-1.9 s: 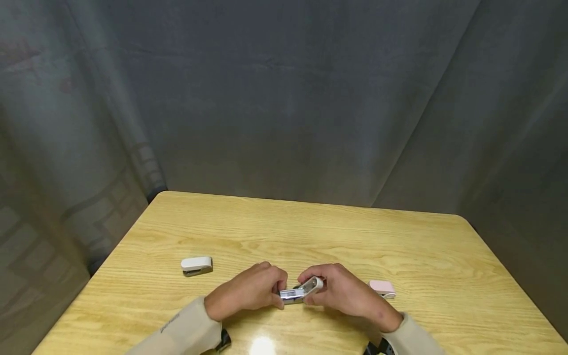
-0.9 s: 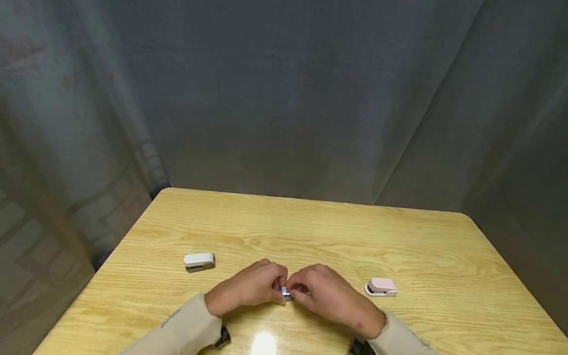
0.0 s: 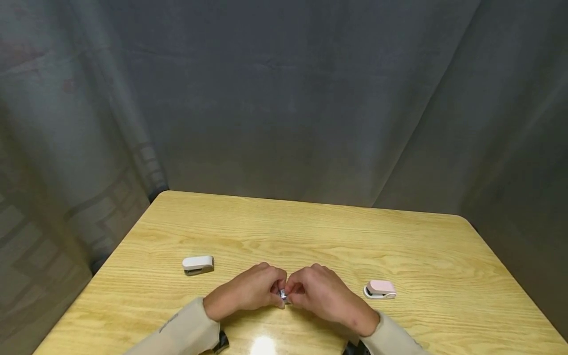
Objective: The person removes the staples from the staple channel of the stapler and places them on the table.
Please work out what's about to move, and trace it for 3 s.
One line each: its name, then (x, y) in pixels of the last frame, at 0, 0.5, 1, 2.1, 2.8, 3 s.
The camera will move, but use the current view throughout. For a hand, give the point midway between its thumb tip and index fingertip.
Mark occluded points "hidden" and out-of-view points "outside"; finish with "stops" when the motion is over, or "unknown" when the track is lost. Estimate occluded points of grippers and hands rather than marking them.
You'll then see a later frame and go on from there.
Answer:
white and grey mini stapler: (285, 295) (284, 295) (283, 296) (300, 291) stops
small silver staple strip: hidden hidden (281, 291) hidden (293, 342) hidden
right hand: (290, 300) (287, 299) (286, 299) (295, 343) (298, 348) unknown

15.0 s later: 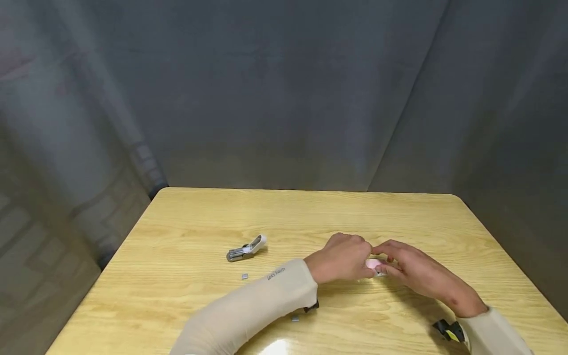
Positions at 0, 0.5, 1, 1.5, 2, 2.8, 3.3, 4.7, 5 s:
right hand: (377, 263) (378, 270) (378, 272) (386, 269) (394, 267) (380, 262) (378, 265) (373, 273) (373, 271)

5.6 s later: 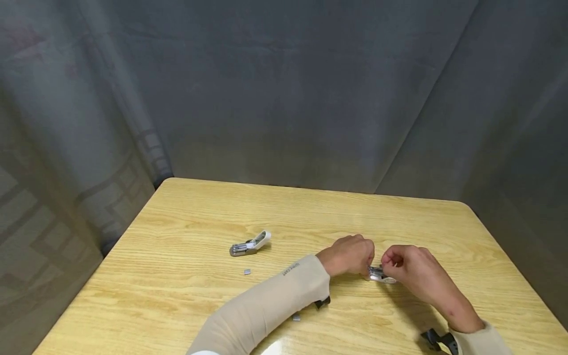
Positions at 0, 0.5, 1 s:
small silver staple strip: (382, 265) (377, 288) (374, 296)
right hand: (388, 271) (384, 295) (380, 300)

